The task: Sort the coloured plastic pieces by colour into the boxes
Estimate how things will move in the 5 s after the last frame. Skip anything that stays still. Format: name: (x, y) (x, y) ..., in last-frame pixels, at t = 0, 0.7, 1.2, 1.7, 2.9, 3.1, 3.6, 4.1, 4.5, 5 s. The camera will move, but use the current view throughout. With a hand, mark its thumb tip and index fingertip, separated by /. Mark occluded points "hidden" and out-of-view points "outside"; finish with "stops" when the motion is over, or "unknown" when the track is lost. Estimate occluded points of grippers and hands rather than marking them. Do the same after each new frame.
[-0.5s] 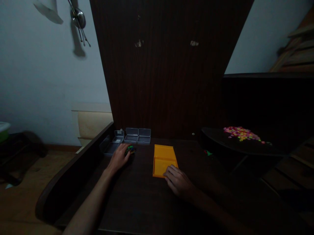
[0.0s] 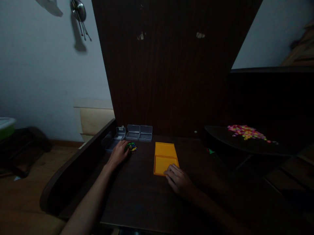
orange hinged plastic box: (166, 158) (164, 148) (163, 145) (163, 145) (163, 140) stops
left hand: (128, 148)/(131, 144) (132, 148)/(132, 144) (135, 150)/(134, 144) (138, 151)/(137, 142) (156, 157)/(156, 149) (156, 154)/(155, 147) (154, 166)/(156, 156) (156, 179)/(160, 164) unknown
right hand: (167, 176)/(164, 177) (165, 163)/(162, 164) (164, 158)/(161, 159) (170, 151)/(167, 149) (170, 140)/(168, 136) (169, 139)/(168, 135) (175, 155)/(172, 148) (171, 179)/(166, 165) unknown

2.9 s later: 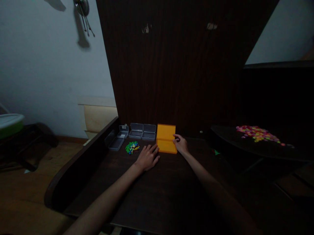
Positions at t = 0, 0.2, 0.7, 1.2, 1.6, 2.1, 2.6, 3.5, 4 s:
pile of green, blue and yellow plastic pieces: (132, 148) (132, 148) (132, 148) (132, 148) (132, 148) (132, 148) (132, 148) (136, 146) (139, 148)
left hand: (159, 157)/(159, 149) (159, 154)/(159, 146) (157, 166)/(160, 156) (160, 179)/(164, 165) unknown
right hand: (174, 140)/(172, 135) (173, 138)/(172, 134) (180, 156)/(177, 148) (175, 180)/(170, 165) unknown

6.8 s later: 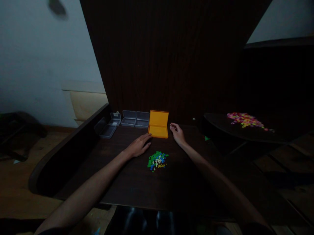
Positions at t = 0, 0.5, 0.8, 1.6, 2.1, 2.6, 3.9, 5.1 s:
orange hinged plastic box: (158, 125) (158, 126) (159, 129) (159, 133) stops
green plastic piece: hidden hidden hidden hidden (168, 154) (166, 147) (163, 140) (162, 139)
left hand: (151, 144)/(153, 138) (149, 145)/(153, 139) (149, 146)/(153, 143) (149, 147)/(153, 143) (148, 147)/(152, 144) stops
right hand: (171, 126)/(170, 124) (167, 122)/(166, 123) (168, 126)/(167, 127) (168, 128)/(169, 130) (169, 154)/(167, 153) (168, 148)/(166, 148) (165, 144)/(163, 144) (166, 154)/(165, 155)

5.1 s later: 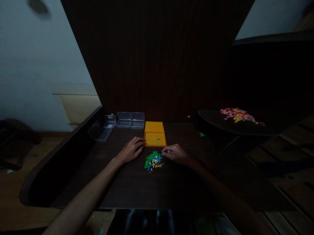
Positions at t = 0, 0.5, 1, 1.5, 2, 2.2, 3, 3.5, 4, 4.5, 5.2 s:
green plastic piece: (161, 153) (164, 143) (162, 139) stops
green plastic piece: hidden hidden hidden hidden hidden hidden hidden (159, 152) (160, 150) (161, 146) (164, 143)
green plastic piece: hidden hidden hidden hidden hidden hidden hidden hidden hidden (149, 144) (151, 138)
left hand: (143, 147)/(147, 146) (143, 147)/(147, 146) (143, 148)/(147, 145) (143, 148)/(147, 146) (145, 149)/(149, 147) (147, 152)/(152, 150) (150, 152)/(153, 153) (148, 152)/(153, 151) (148, 151)/(150, 151) (148, 145)/(149, 145) (149, 140)/(152, 140)
right hand: (163, 154)/(162, 154) (165, 144)/(163, 145) (163, 140)/(162, 141) (166, 136)/(162, 136) (159, 150)/(153, 150) (158, 152)/(152, 152) (160, 151)/(158, 152) (160, 153)/(159, 153) (162, 151)/(161, 152) (162, 148)/(163, 148) (163, 145)/(166, 144)

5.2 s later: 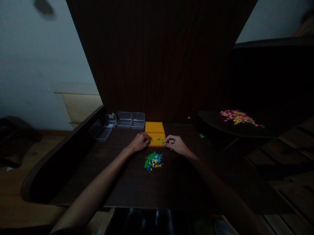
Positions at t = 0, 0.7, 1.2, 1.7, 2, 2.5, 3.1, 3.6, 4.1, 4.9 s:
left hand: (149, 140)/(152, 141) (159, 144)/(161, 144) (149, 135)/(150, 136) (145, 137)/(147, 137) (145, 137)/(147, 137) (146, 139)/(148, 139) (140, 137)/(146, 136) (139, 137)/(145, 136) (117, 143)/(122, 143) (109, 169)/(113, 166)
right hand: (163, 145)/(166, 144) (159, 145)/(161, 143) (162, 140)/(162, 140) stops

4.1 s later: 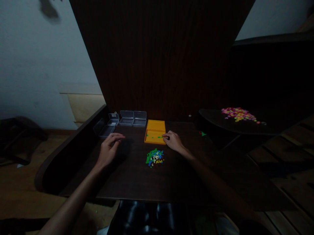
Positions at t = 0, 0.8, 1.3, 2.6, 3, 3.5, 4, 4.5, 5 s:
green plastic piece: hidden hidden hidden (146, 155) (146, 155) (144, 154) (146, 149) (152, 137) (152, 139)
left hand: (120, 140)/(124, 139) (113, 164)/(116, 162) (113, 163)/(116, 161) (144, 155)/(147, 156) (145, 156)/(145, 156) (143, 156)/(145, 156) (144, 149)/(146, 151) (151, 138)/(152, 139) (150, 138)/(152, 138)
right hand: (165, 138)/(162, 138) (163, 137)/(162, 137) (163, 138)/(162, 138) (160, 152)/(158, 153) (160, 150)/(158, 151) (161, 149)/(158, 149) (162, 151)/(159, 150) (163, 135)/(161, 135) (163, 134)/(161, 133)

